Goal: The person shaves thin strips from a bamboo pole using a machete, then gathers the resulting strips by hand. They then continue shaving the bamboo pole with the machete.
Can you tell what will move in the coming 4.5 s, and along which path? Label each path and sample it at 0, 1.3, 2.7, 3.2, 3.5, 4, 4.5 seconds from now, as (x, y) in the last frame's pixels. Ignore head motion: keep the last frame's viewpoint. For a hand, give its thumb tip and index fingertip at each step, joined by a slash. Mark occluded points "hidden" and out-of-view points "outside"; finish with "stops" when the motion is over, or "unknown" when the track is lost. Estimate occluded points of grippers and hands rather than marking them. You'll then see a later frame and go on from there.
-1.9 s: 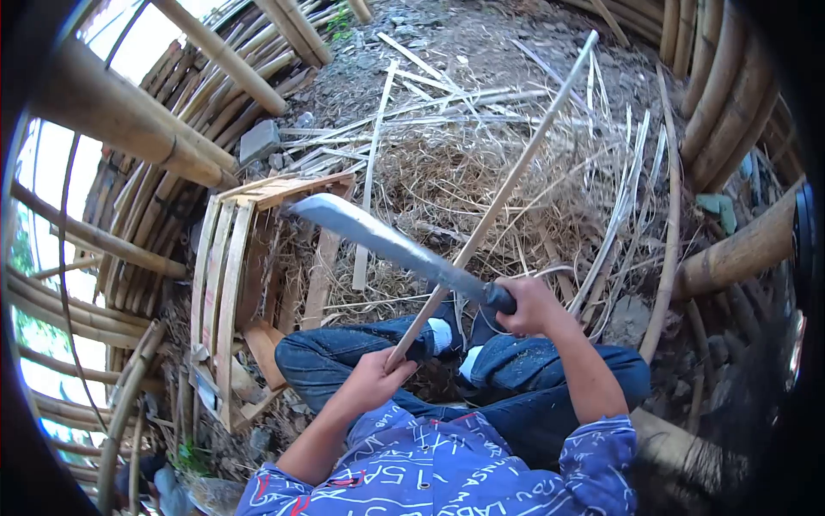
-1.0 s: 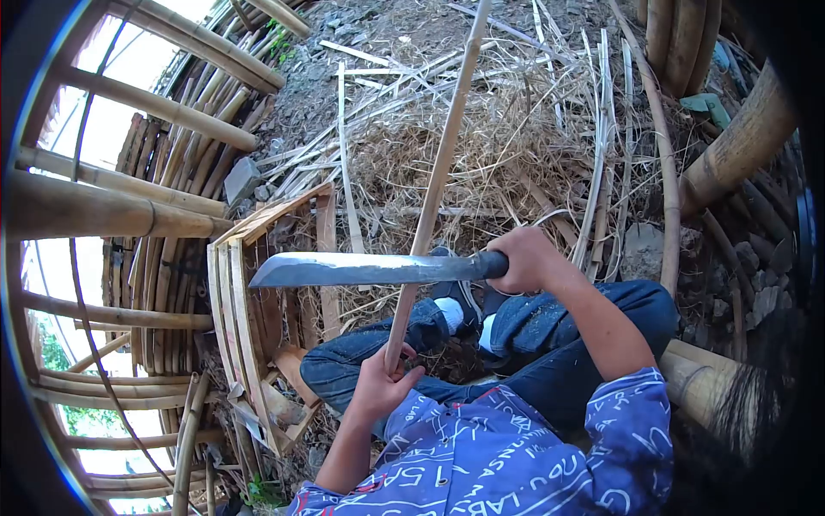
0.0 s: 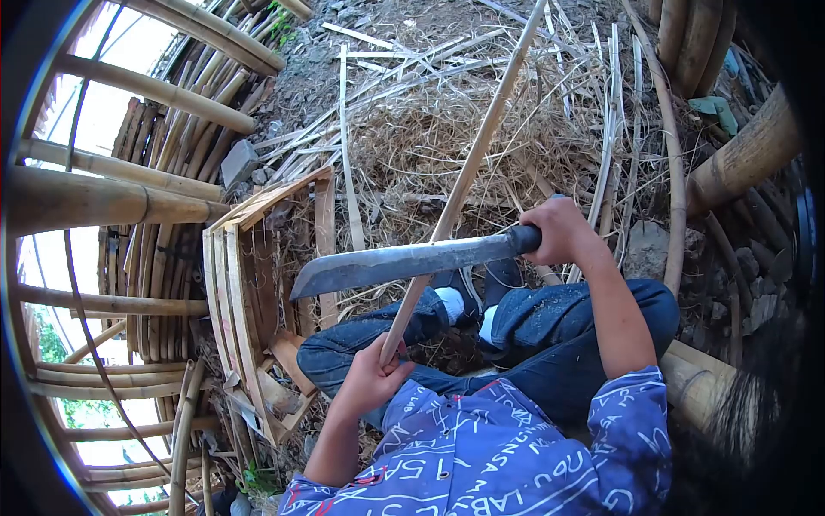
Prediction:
machete with black handle: (418, 259) (422, 243) (404, 258) (374, 272) (387, 271) (444, 267) (464, 279)
long split bamboo pole: (467, 178) (471, 155) (461, 156) (455, 169) (486, 180) (514, 211) (459, 252)
left hand: (413, 363)/(403, 348) (427, 327)/(411, 322) (421, 334)/(407, 328) (408, 343)/(408, 350) (434, 360)/(429, 365) (437, 371)/(437, 374) (380, 380)/(382, 385)
right hand: (528, 248)/(531, 233) (540, 238)/(542, 229) (526, 246)/(529, 239) (491, 279)/(490, 260) (484, 307)/(506, 280) (518, 318)/(556, 292) (541, 304)/(581, 269)

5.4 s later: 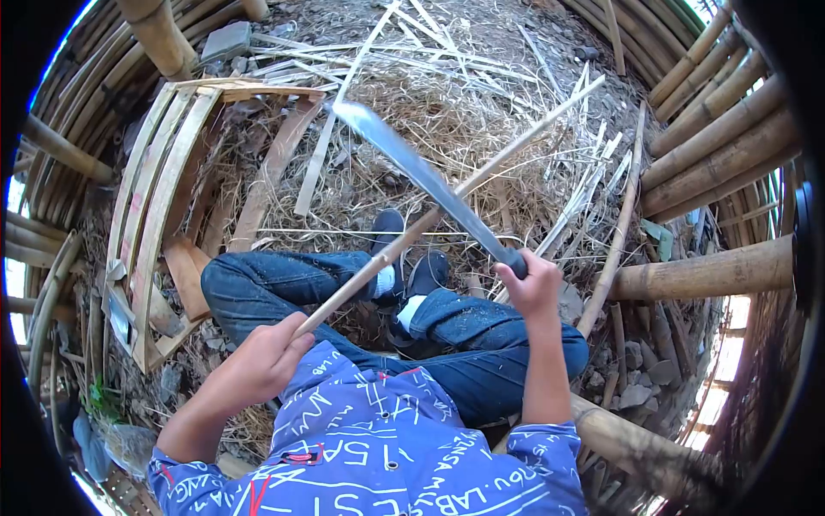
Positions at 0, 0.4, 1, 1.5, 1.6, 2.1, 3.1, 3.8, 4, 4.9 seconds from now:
machete with black handle: (436, 187) (375, 235) (454, 190) (469, 178) (402, 232) (428, 207) (370, 166) (236, 198) (286, 193) (304, 180)
long split bamboo pole: (451, 199) (488, 214) (478, 228) (479, 203) (484, 200) (490, 211) (404, 179) (377, 191) (377, 138) (394, 125)
left hand: (315, 334)/(307, 339) (339, 330)/(329, 332) (332, 345)/(321, 346) (337, 333)/(328, 336) (340, 333)/(330, 334) (335, 345)/(326, 343) (291, 366)/(281, 366) (283, 387)/(283, 402) (299, 376)/(301, 397) (290, 361)/(296, 389)
right hand: (483, 267)/(509, 268) (467, 292)/(496, 281) (504, 262)/(526, 260) (509, 266)/(534, 272) (490, 291)/(520, 284) (511, 268)/(537, 268) (410, 261)/(432, 261) (356, 247)/(372, 225) (410, 222)/(427, 203) (429, 196)/(445, 174)

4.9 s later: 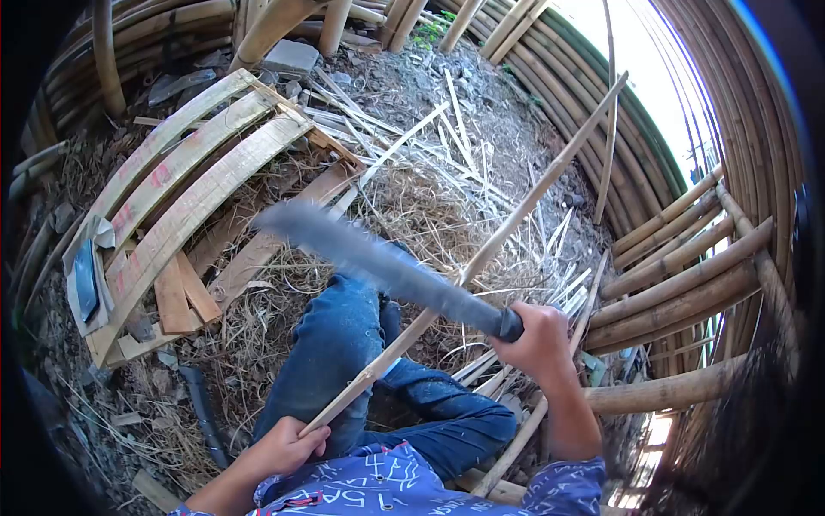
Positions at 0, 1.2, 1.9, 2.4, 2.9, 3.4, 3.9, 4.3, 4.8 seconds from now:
machete with black handle: (393, 273) (371, 314) (507, 172) (541, 169) (589, 168) (474, 230) (487, 236) (572, 239) (471, 300)
long split bamboo pole: (480, 262) (452, 252) (475, 254) (482, 261) (475, 266) (478, 263) (468, 263) (477, 297) (429, 205)
left hand: (325, 425)/(321, 450) (323, 425)/(314, 445) (334, 415)/(323, 437) (336, 416)/(329, 439) (332, 416)/(327, 438) (331, 414)/(326, 438) (318, 421)/(313, 435) (321, 421)/(314, 437) (303, 410)/(300, 419)
right hand: (498, 325)/(513, 314) (494, 309)/(502, 297) (555, 243)/(562, 239) (580, 242)/(586, 239) (595, 244)/(602, 247) (526, 295)/(530, 291) (556, 290)/(559, 287) (568, 301)/(572, 305) (444, 362)/(447, 369)

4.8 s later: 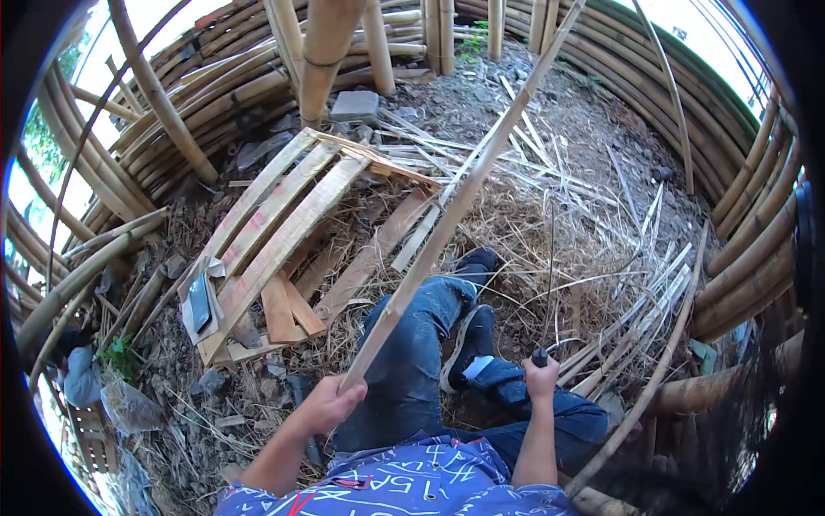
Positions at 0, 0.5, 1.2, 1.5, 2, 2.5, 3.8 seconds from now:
machete with black handle: (549, 290) (566, 318) (583, 340) (588, 324) (530, 280) (549, 340) (541, 289)
long split bamboo pole: (464, 200) (431, 196) (447, 197) (429, 196) (454, 187) (402, 190) (404, 199)
left hand: (363, 384)/(363, 394) (377, 335)/(372, 345) (407, 333)/(406, 331) (408, 326)/(413, 310) (406, 333)/(415, 318) (390, 324)/(383, 326) (394, 332)/(387, 330)
right hand: (527, 356)/(530, 363) (533, 371)/(535, 377) (556, 375)/(557, 378) (567, 352)/(568, 353) (498, 357)/(501, 351) (552, 382)/(548, 380) (459, 400)/(470, 395)

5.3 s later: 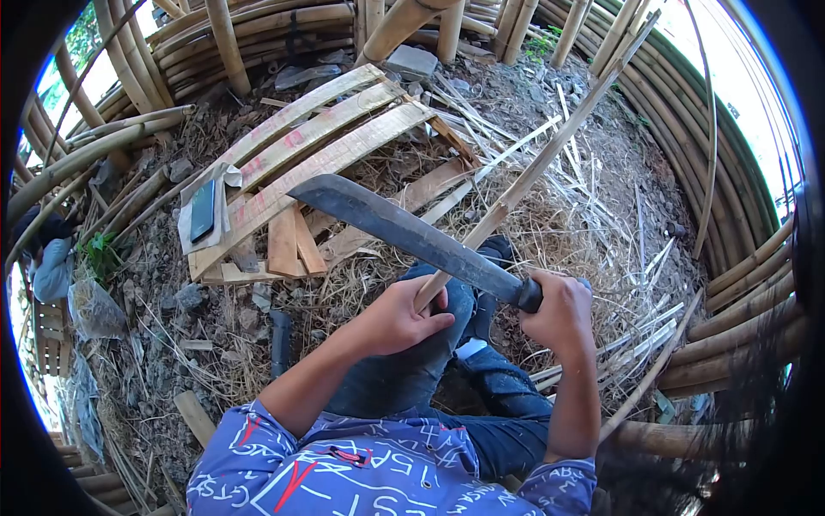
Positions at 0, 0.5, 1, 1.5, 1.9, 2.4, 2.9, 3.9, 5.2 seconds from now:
machete with black handle: (419, 240) (435, 250) (436, 264) (426, 270) (409, 261) (446, 252) (435, 261) (438, 212) (508, 208)
long split bamboo pole: (531, 174) (537, 186) (529, 203) (510, 214) (525, 209) (521, 209) (531, 214) (531, 214) (523, 212)
left hand: (454, 319)/(441, 305) (444, 323)/(433, 306) (424, 329)/(411, 312) (420, 339)/(404, 317) (431, 340)/(414, 314) (424, 336)/(405, 317) (425, 336)/(409, 311) (423, 341)/(407, 317) (419, 339)/(400, 319)
right hand: (525, 304)/(528, 285) (539, 313)/(542, 295) (537, 320)/(541, 301) (522, 327)/(526, 311) (502, 322)/(505, 306) (535, 320)/(537, 303) (518, 325)/(524, 309) (496, 311)/(505, 298) (543, 303)/(550, 296)

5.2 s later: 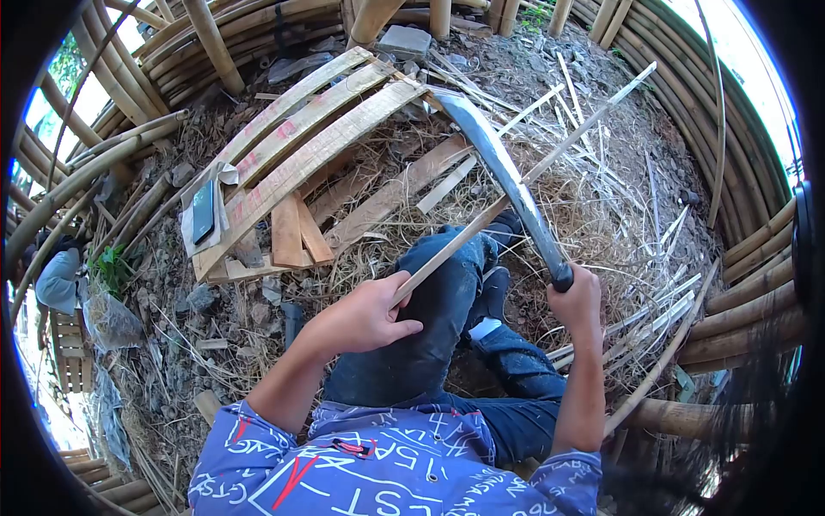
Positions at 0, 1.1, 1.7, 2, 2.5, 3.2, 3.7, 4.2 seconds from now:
machete with black handle: (511, 181) (475, 157) (538, 156) (473, 178) (485, 186) (523, 198) (537, 199) (584, 181)
long split bamboo pole: (523, 183) (553, 186) (542, 188) (540, 193) (549, 202) (563, 215) (563, 202) (557, 200)
left hand: (421, 325)/(399, 304) (413, 334)/(399, 311) (400, 340)/(385, 320) (391, 341)/(377, 322) (385, 339)/(376, 322) (361, 353)/(354, 340) (362, 358)/(353, 346) (365, 362)/(354, 349)
right hand: (554, 280)/(561, 272) (543, 250)/(554, 241) (568, 258)/(571, 256) (553, 265)/(558, 260) (559, 274)/(566, 272) (593, 269)/(599, 265) (617, 262)/(619, 264) (634, 253)/(633, 250)

